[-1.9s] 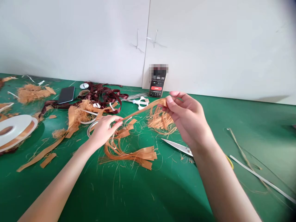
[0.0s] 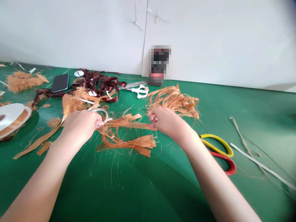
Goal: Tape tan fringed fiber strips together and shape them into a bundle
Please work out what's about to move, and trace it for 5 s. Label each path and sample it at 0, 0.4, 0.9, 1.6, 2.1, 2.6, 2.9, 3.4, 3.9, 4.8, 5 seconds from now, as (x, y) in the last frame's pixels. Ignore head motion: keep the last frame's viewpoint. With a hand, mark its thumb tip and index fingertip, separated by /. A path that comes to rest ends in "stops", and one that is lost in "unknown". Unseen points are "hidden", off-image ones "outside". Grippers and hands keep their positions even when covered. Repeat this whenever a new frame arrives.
tan fringed fiber strip: (129, 125) (129, 131) (133, 131) stops
tan fringed fiber strip: hidden hidden hidden hidden (140, 140) (136, 125) (134, 122) (128, 128) (125, 153) (123, 152) (123, 151)
left hand: (101, 122)/(98, 129) (96, 126)/(95, 134) (133, 147)/(142, 152) (141, 146)/(141, 143) (139, 141)/(141, 142) (126, 129)/(127, 136) (115, 129)/(119, 133) (98, 127)/(98, 133) unknown
right hand: (157, 124)/(151, 124) (154, 129)/(148, 128) (150, 134)/(146, 127) (154, 138)/(149, 137) (151, 136)/(147, 141) (153, 122)/(151, 125) (163, 117)/(160, 119) (157, 125)/(156, 126) (146, 156)/(149, 152) (150, 149)/(145, 132) (154, 147)/(149, 130)

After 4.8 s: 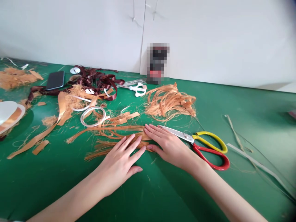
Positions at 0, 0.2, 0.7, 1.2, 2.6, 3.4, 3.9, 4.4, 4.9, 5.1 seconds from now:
tan fringed fiber strip: (127, 118) (127, 118) (127, 118) (127, 118) (128, 117) (121, 114) (125, 108) (131, 104) (133, 111) (133, 109)
left hand: (141, 166)/(145, 148) (143, 162)/(144, 146) (142, 161)/(146, 143) (136, 160)/(144, 144) (133, 122)/(133, 119) (125, 113)/(124, 112) (121, 115)/(120, 112) (114, 114)/(118, 107) (127, 116)/(129, 110) (118, 110)/(123, 105)
right hand: (148, 146)/(143, 130) (151, 145)/(147, 128) (150, 143)/(145, 129) (150, 144)/(144, 130) (156, 135)/(150, 130) (139, 117)/(139, 103) (140, 103)/(136, 104) (152, 96)/(146, 94) (146, 106)/(141, 106) (147, 110)/(143, 111)

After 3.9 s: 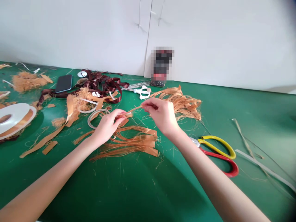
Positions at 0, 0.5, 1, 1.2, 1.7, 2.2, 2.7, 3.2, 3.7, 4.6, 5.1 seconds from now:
tan fringed fiber strip: (130, 111) (136, 106) (138, 113) (137, 112) (135, 122) (137, 118) (137, 119) (132, 125) (124, 122) (123, 119) (134, 116)
left hand: (126, 118)/(125, 115) (120, 117)/(123, 110) (132, 118)/(134, 113) (123, 113)/(128, 108) (135, 138)/(134, 127) (142, 137)/(139, 111) (133, 123)/(134, 127) (130, 127)/(132, 124) (113, 121)/(115, 118) (99, 111)/(108, 105) (130, 117)/(132, 116)
right hand: (146, 106)/(141, 108) (157, 99)/(152, 98) (151, 110)/(147, 109) (152, 114)/(148, 114) (154, 124)/(149, 126) (149, 116)/(150, 112) (145, 119)/(146, 123) (145, 121)/(147, 126) (145, 121)/(146, 126) (143, 121)/(146, 122) (147, 117)/(147, 113)

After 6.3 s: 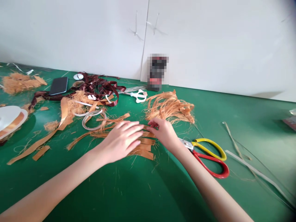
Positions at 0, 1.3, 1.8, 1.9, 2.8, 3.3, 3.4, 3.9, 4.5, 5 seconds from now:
tan fringed fiber strip: (138, 127) (131, 125) stops
tan fringed fiber strip: (119, 119) (119, 119) (120, 115) (120, 115) (119, 104) (114, 96) (117, 99) (145, 98) (128, 131) (135, 118)
left hand: (138, 139)/(142, 131) (126, 125)/(128, 121) (121, 121)/(121, 112) (121, 121)/(120, 110) (120, 116)/(120, 111) (126, 115)/(123, 102) (125, 110)/(125, 103) (114, 104)/(118, 104) (124, 133)/(132, 133) (129, 118)/(131, 118)
right hand: (148, 128)/(149, 127) (149, 122)/(140, 120) (127, 113)/(123, 113) (128, 110)/(124, 112) (128, 98)/(130, 95) (135, 90)/(140, 86) (135, 90)/(140, 86) (163, 97)/(168, 93) (146, 138)/(145, 129) (150, 125)/(147, 127)

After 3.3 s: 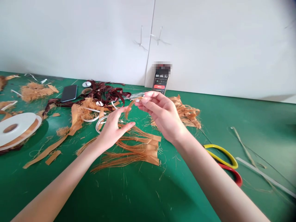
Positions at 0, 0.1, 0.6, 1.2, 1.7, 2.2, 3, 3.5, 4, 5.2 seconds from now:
tan fringed fiber strip: (129, 109) (129, 109) (155, 108) (140, 139) (142, 125) (144, 128) (134, 126) (129, 125) (128, 126) (132, 127)
tan fringed fiber strip: (120, 132) (120, 132) (120, 132) (120, 132) (120, 132) (120, 132) (120, 132) (120, 132) (118, 136) (114, 127)
left hand: (133, 122)/(130, 108) (133, 117)/(132, 110) (121, 111)/(125, 111) (133, 140)/(139, 139) (135, 124)/(137, 124) (139, 125)/(140, 124) (121, 131)/(122, 132) (115, 131)/(119, 133) (112, 134)/(116, 137) (121, 126)/(119, 127)
right hand: (143, 99)/(147, 95) (144, 99)/(148, 95) (170, 105)/(174, 102) (154, 145)/(154, 137) (156, 131)/(153, 132) (157, 133)/(154, 135) (148, 138)/(142, 131) (128, 147)/(128, 132) (127, 146)/(128, 130) (135, 140)/(136, 145)

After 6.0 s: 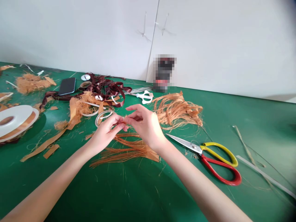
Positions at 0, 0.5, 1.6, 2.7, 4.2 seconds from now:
tan fringed fiber strip: (120, 122) (124, 116) (129, 140) (126, 158) (125, 156)
left hand: (125, 124)/(125, 125) (117, 121)/(118, 127) (128, 141)/(132, 143) (144, 179)/(147, 165) (147, 154)/(150, 140)
right hand: (124, 119)/(125, 112) (142, 104)/(149, 100) (147, 138)/(152, 134) (156, 152)/(154, 136) (155, 141)/(150, 131)

